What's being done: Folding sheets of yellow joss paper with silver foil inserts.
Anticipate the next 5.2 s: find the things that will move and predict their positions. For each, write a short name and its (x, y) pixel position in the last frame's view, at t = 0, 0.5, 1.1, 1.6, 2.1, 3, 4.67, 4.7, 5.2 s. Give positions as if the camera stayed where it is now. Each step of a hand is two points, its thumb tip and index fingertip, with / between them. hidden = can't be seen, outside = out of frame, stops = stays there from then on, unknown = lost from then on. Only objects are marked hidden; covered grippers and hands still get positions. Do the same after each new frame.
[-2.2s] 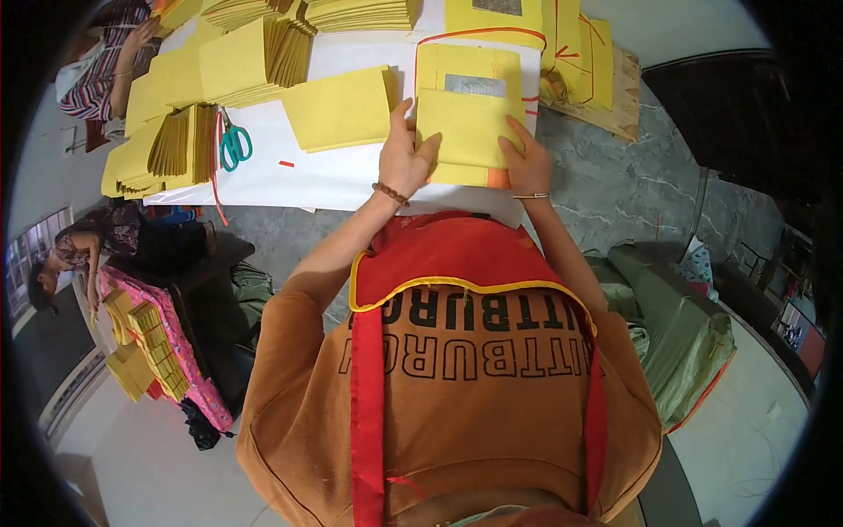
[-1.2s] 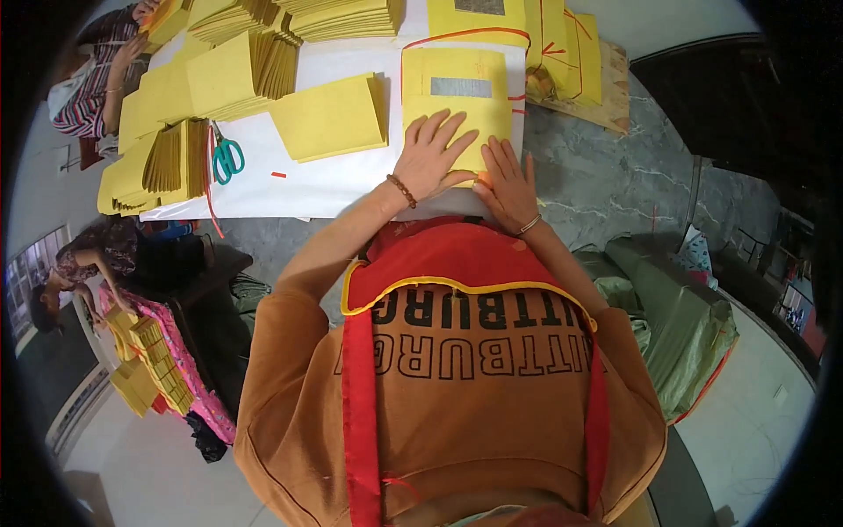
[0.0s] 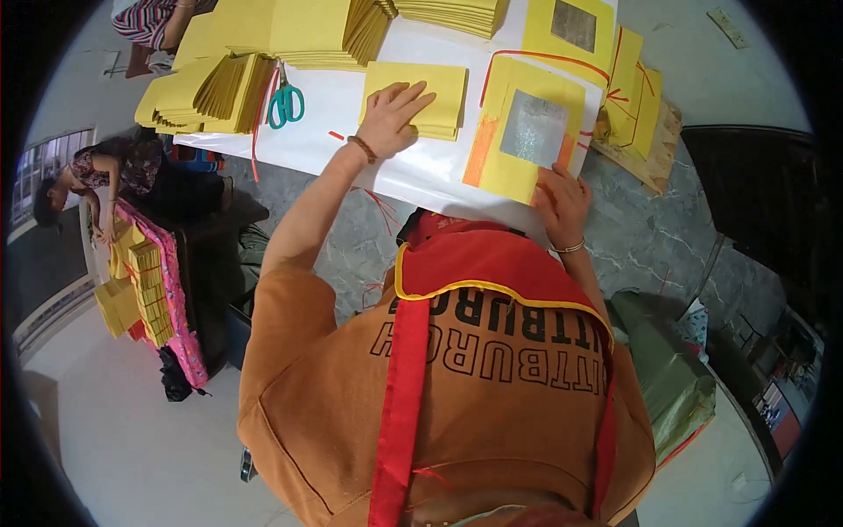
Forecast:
yellow joss paper with silver foil: (529, 129) (529, 129) (530, 129) (529, 127) (529, 126) (527, 147) stops
left hand: (414, 126)/(429, 97) (428, 124)/(432, 101) (506, 188)/(515, 175) (508, 157)/(503, 154) (506, 157)/(503, 158) (504, 187)/(519, 154) (491, 139)/(477, 119) (491, 139)/(476, 118) (535, 172)/(552, 139)
right hand: (540, 191)/(541, 173) (541, 182)/(540, 166) (569, 163)/(549, 159) (572, 160)/(549, 156) (591, 160)/(551, 153) (551, 171)/(549, 155) (544, 170)/(559, 146) stops

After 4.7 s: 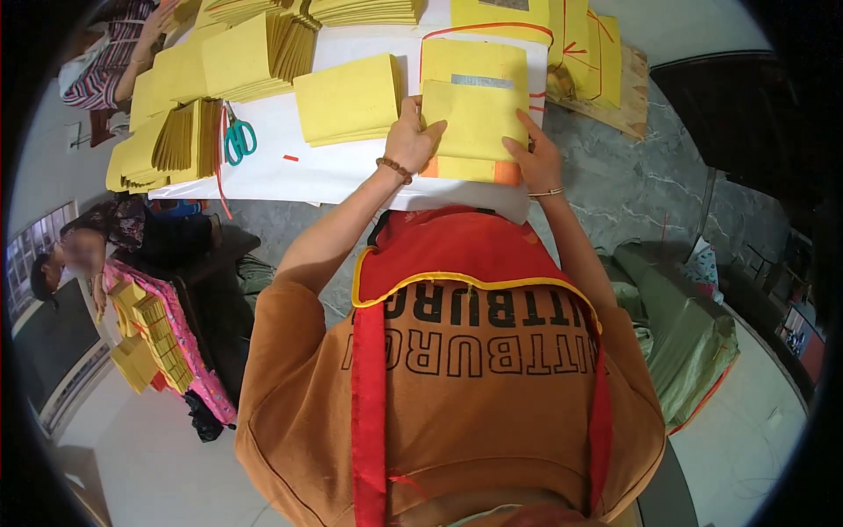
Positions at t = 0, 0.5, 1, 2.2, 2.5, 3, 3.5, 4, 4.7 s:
yellow joss paper with silver foil: (470, 123) (474, 123) (475, 119) (430, 103) (338, 97) (349, 99) (345, 98) stops
left hand: (442, 123)/(424, 106) (491, 147)/(499, 110) (488, 153)/(496, 115) (440, 122)/(457, 87) (345, 107)/(357, 78) (354, 133)/(372, 91) (370, 134)/(386, 88) (460, 177)/(470, 156) (460, 148)/(457, 148)
right hand: (504, 143)/(516, 114) (504, 138)/(517, 110) (495, 160)/(513, 128) (558, 155)/(564, 127) (540, 153)/(535, 129) (517, 155)/(516, 134) (501, 151)/(500, 126) (520, 145)/(516, 134) (527, 141)/(514, 133)

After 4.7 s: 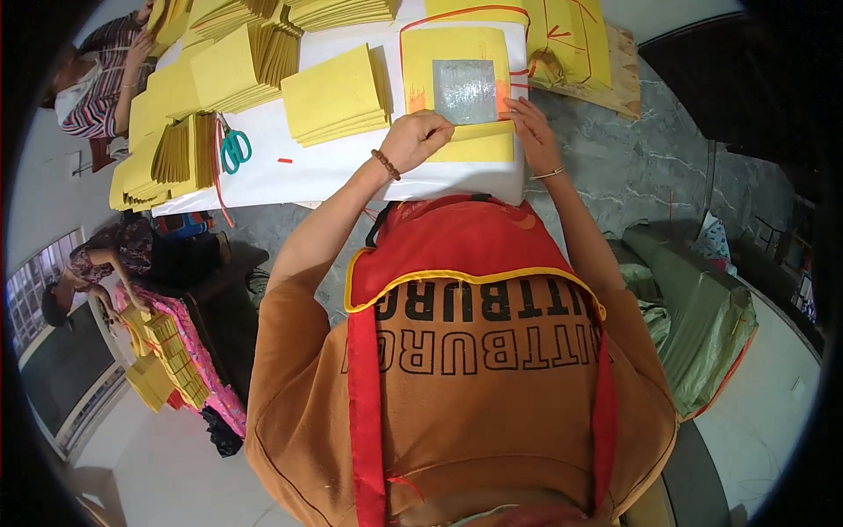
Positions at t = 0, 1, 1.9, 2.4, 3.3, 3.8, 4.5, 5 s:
yellow joss paper with silver foil: (460, 90) (461, 91) (458, 91) (459, 90) (460, 90) (459, 90) (460, 89) (461, 111)
left hand: (448, 133)/(445, 134) (458, 167)/(467, 144) (455, 167)/(467, 142) (456, 149)/(464, 136) (454, 168)/(472, 143) (455, 168)/(473, 144) (457, 140)/(462, 132) (432, 151)/(433, 99)
right hand: (516, 121)/(502, 115) (509, 131)/(506, 120) (508, 130)/(504, 119) (512, 129)/(507, 118) (507, 132)/(503, 118) (509, 132)/(506, 118) (509, 133)/(505, 113) (494, 129)/(500, 116)

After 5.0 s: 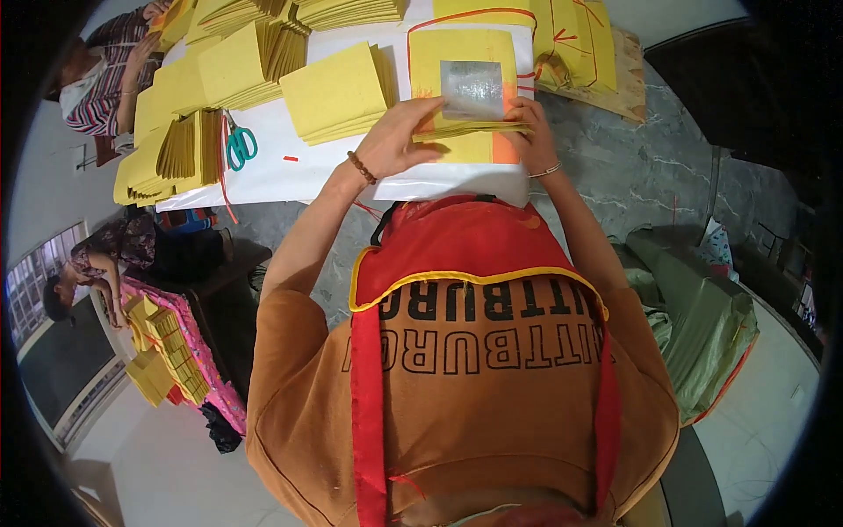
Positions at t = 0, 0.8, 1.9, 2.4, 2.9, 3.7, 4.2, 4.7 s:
yellow joss paper with silver foil: (468, 112) (471, 122) (471, 98) (470, 98) (466, 98) (470, 98) (468, 96) (337, 74)
left hand: (438, 151)/(440, 100) (433, 161)/(448, 146) (435, 104)/(420, 108) (477, 110)/(470, 78) (488, 121)/(476, 81) (488, 136)/(482, 94) (478, 124)/(487, 93) (332, 103)/(344, 63)
right hand: (500, 131)/(507, 119) (513, 167)/(500, 147) (503, 117)/(505, 101) (503, 115)/(503, 99) (501, 104)/(509, 82) (499, 131)/(501, 100) (520, 119)/(521, 95) (516, 121)/(509, 100)

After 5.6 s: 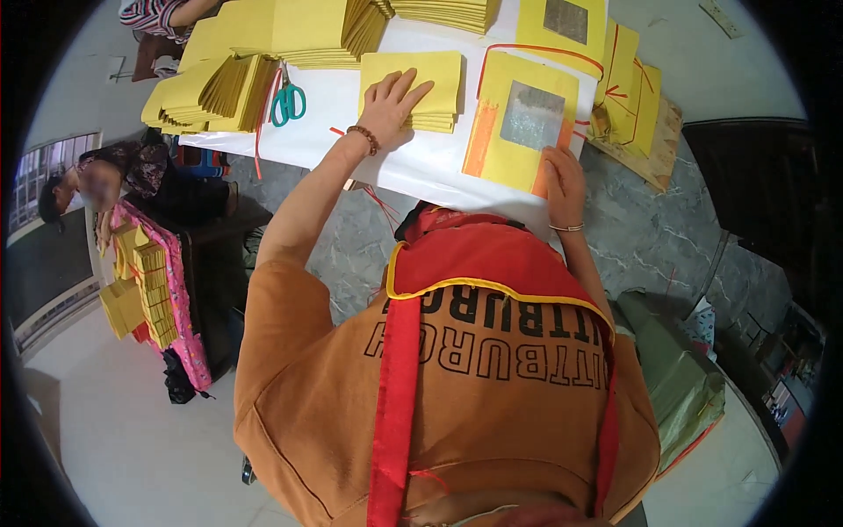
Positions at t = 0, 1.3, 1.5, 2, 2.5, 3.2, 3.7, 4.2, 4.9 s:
yellow joss paper with silver foil: (526, 120) (532, 128) (533, 128) (532, 123) (533, 121) (532, 125) (527, 144) (532, 162) (531, 139)
stack of unfolded joss paper: (526, 123) (537, 132) (541, 132) (553, 110) stops
left hand: (405, 122)/(430, 83) (484, 163)/(485, 129) (483, 160)/(489, 132) (504, 181)/(512, 170) (507, 159)/(504, 157) (513, 150)/(509, 154) (486, 158)/(514, 129) (474, 171)/(509, 167) (499, 131)/(492, 133)
right hand: (547, 163)/(546, 152) (560, 162)/(566, 148) (569, 163)/(576, 146) (567, 166)/(560, 159) (571, 165)/(552, 160) (560, 171)/(556, 159) (556, 170)/(558, 153) (552, 203)/(550, 180) (557, 161)/(580, 139)

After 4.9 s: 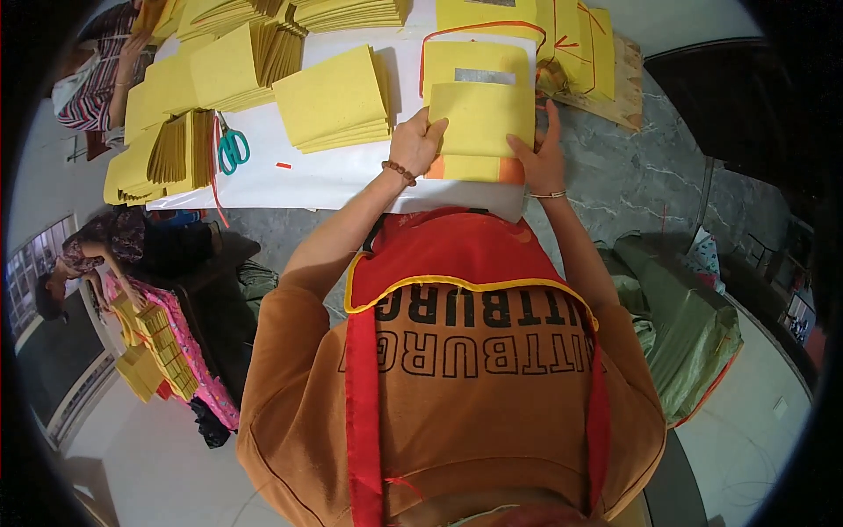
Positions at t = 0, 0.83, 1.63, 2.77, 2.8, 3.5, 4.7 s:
yellow joss paper with silver foil: (481, 120) (480, 119) (479, 124) (475, 112) (459, 106) (342, 96) (338, 90)
left hand: (443, 121)/(438, 124) (477, 141)/(470, 108) (490, 152)/(494, 108) (466, 133)/(483, 99) (456, 129)/(475, 94) (349, 129)/(356, 90) (455, 164)/(457, 153)
right hand: (511, 138)/(532, 108) (511, 131)/(523, 107) (486, 173)/(501, 135) (561, 128)/(568, 108) (566, 130)/(574, 110) (518, 140)/(513, 128) (516, 136)/(511, 128)

